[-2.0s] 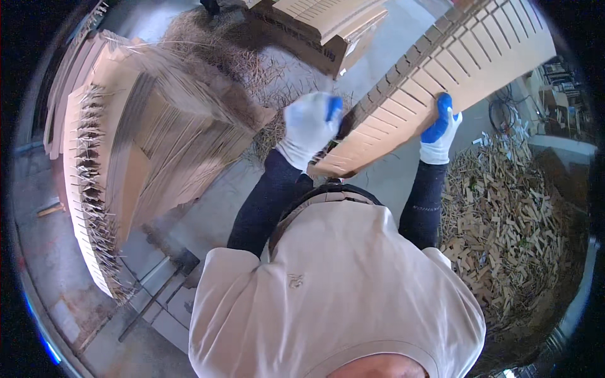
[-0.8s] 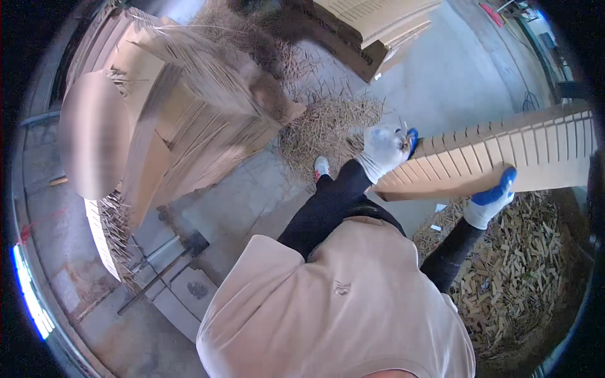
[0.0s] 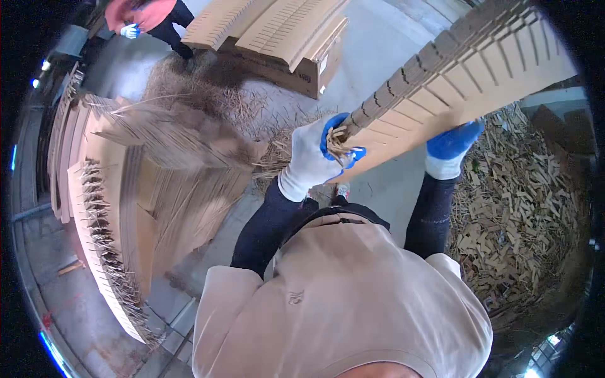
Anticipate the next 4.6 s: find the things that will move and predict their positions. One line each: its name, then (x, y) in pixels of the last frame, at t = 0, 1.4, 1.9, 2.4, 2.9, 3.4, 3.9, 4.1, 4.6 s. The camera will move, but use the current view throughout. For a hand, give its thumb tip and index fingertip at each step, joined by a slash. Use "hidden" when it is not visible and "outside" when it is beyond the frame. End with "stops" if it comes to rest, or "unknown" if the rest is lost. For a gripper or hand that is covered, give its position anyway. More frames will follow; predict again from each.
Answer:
stack of slotted cardboard sheets: (449, 90) (429, 94) (423, 91) (407, 41) (420, 45) (417, 72) (440, 100) (446, 102) (423, 98)
left hand: (362, 152)/(348, 119) (286, 111)/(299, 102) (344, 158)/(344, 147) (311, 129)/(303, 135) (311, 131)/(308, 136) (282, 127)/(294, 125) (269, 128)/(287, 125) (296, 146)/(302, 134) (341, 160)/(338, 154)
right hand: (464, 112)/(449, 93) (423, 128)/(420, 116) (424, 121)/(422, 108) (375, 127)/(390, 112) (391, 123)/(401, 107) (398, 122)/(401, 110) (433, 121)/(431, 109) (442, 119)/(439, 109) (430, 115)/(427, 106)

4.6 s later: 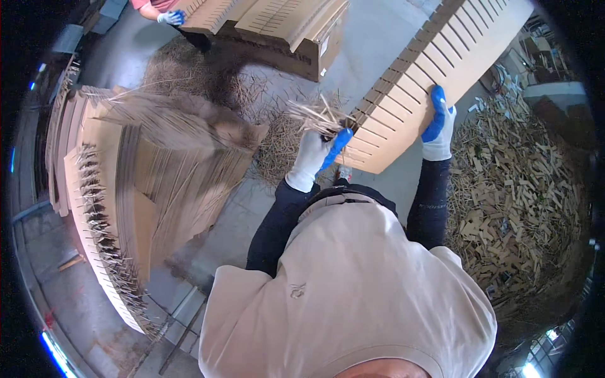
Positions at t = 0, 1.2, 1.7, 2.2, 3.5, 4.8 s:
stack of slotted cardboard sheets: (430, 76) (428, 86) (424, 88) (430, 96) (444, 101) (454, 105)
left hand: (346, 135)/(343, 130) (268, 114)/(294, 108) (340, 134)/(338, 126) (309, 110)/(316, 121) (283, 121)/(288, 118) (275, 166)/(269, 161)
right hand: (437, 93)/(433, 84) (439, 98)/(433, 90) (436, 94)/(432, 86) (446, 101)/(438, 95) (458, 104)/(448, 89) (468, 112)/(455, 92)

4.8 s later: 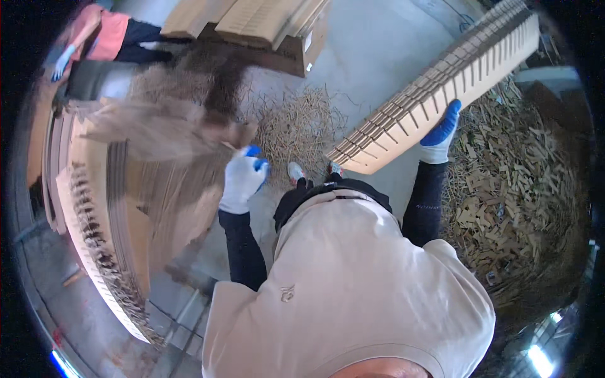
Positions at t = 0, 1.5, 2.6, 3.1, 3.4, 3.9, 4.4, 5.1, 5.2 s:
stack of slotted cardboard sheets: (442, 94) (325, 83) (321, 39) (335, 23) (330, 14) (322, 2) outside outside outside
left hand: (262, 169)/(256, 164) (259, 205)/(247, 205) (200, 101)/(191, 105) (260, 82)/(248, 83) (264, 66)/(258, 66) (259, 66)/(252, 68) (288, 57)/(274, 64) (264, 90)/(253, 93) (258, 92)/(250, 95)
right hand: (457, 101)/(442, 81) (391, 87)/(387, 63) (376, 22)/(362, 11) outside outside outside outside outside outside

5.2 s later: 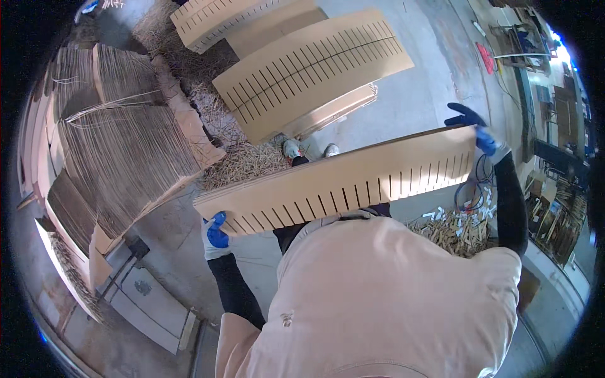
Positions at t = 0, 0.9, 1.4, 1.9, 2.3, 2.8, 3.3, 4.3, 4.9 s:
stack of slotted cardboard sheets: (345, 180) (337, 61) (340, 77) (332, 89) (329, 78) (334, 91) (331, 83) (328, 90) (319, 93)
left hand: (217, 215)/(211, 201) (207, 151)/(191, 142) (236, 135)/(222, 127) (253, 135)/(228, 127) (239, 146)/(225, 138) (250, 134)/(244, 134) (249, 127)/(243, 126) (229, 144)/(224, 142) (229, 117)/(229, 124)
right hand: (478, 127)/(452, 107) (446, 35)/(438, 21) (424, 56)/(418, 32) (429, 61)/(423, 45) (427, 45)/(427, 33) (418, 52)/(415, 51) (406, 46)/(403, 45) (409, 51)/(405, 50) (413, 49)/(409, 49)

